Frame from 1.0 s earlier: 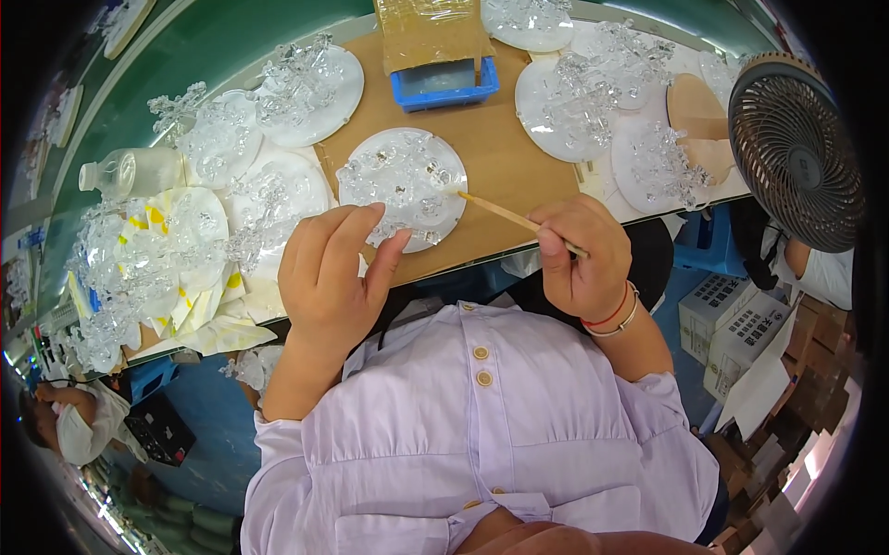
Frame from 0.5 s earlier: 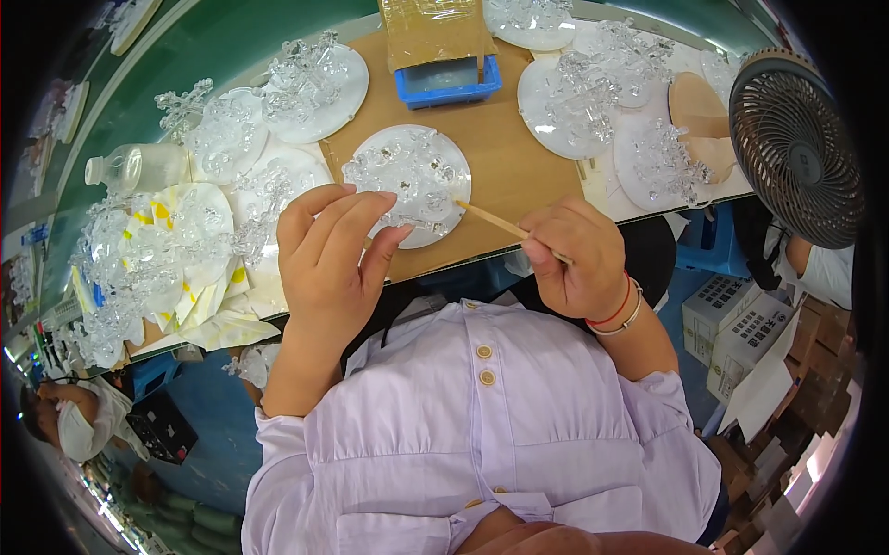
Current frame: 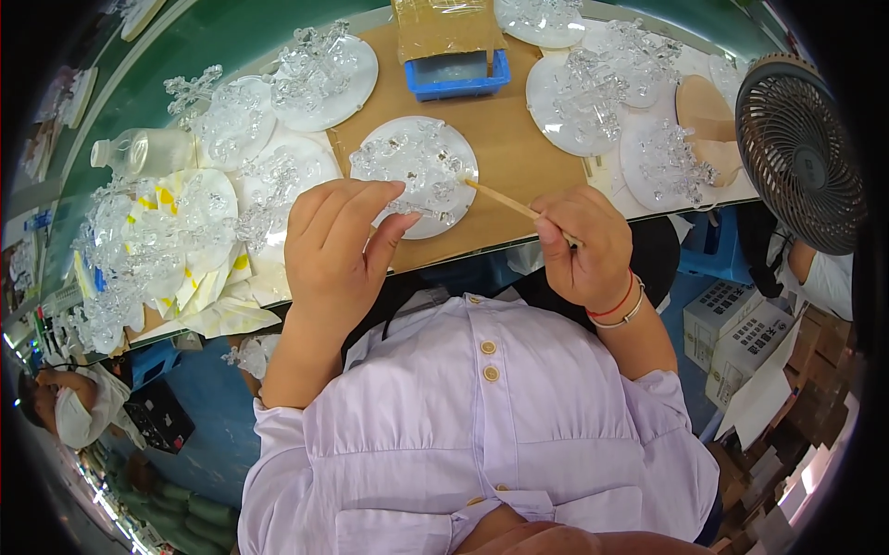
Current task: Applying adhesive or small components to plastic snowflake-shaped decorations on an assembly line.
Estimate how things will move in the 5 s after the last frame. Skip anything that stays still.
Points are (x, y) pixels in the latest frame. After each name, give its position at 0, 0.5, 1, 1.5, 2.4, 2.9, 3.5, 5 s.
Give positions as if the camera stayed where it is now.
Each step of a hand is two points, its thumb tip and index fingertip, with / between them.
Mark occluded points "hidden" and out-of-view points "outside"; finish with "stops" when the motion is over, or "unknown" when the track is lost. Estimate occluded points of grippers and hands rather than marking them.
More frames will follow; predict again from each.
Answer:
wooden glue stick: (521, 210) (527, 234) (520, 239) (514, 241) (566, 100) (474, 64) (510, 62) (510, 192)
clear snowflake decoration on white round base: (414, 176) (425, 183) (418, 191) (413, 195) (419, 188) (418, 187) (404, 181) (412, 181)
left hand: (408, 215)/(397, 188) (427, 216)/(418, 195) (435, 225)/(424, 209) (418, 229)/(402, 193) (429, 241)/(421, 209) (398, 232)/(402, 201) (400, 223)/(392, 205) (395, 223)/(392, 207)
right hand: (539, 218)/(545, 212) (540, 242)/(550, 238) (530, 249)/(538, 247) (530, 245)/(537, 244) (603, 118)/(608, 103) (486, 63)/(493, 54) (547, 59)/(550, 57) (532, 216)/(535, 207)

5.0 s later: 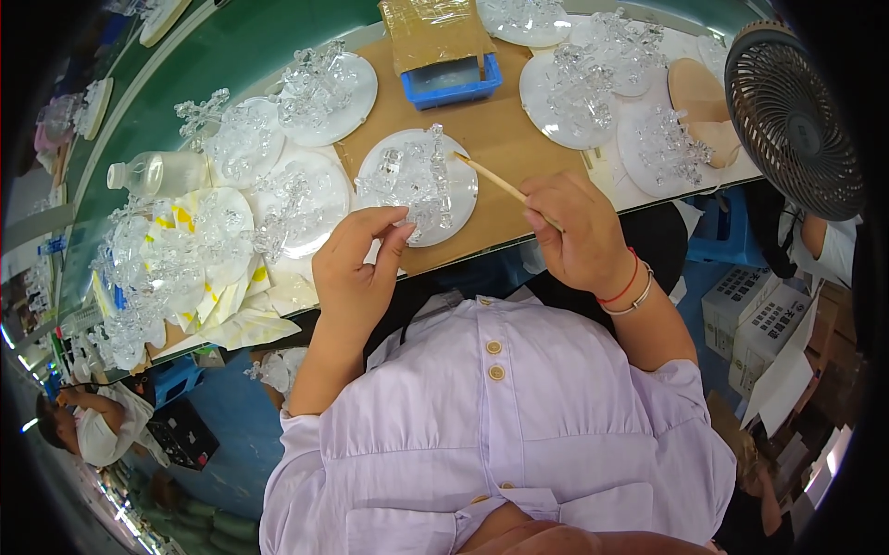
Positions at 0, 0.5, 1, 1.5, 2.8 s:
wooden glue stick: (510, 189) (509, 188) (501, 223) (500, 241) (516, 216)
right hand: (533, 210)/(535, 200) (535, 208)/(534, 198) (530, 250)/(532, 247) (525, 267)/(529, 262) (542, 237)/(544, 235)

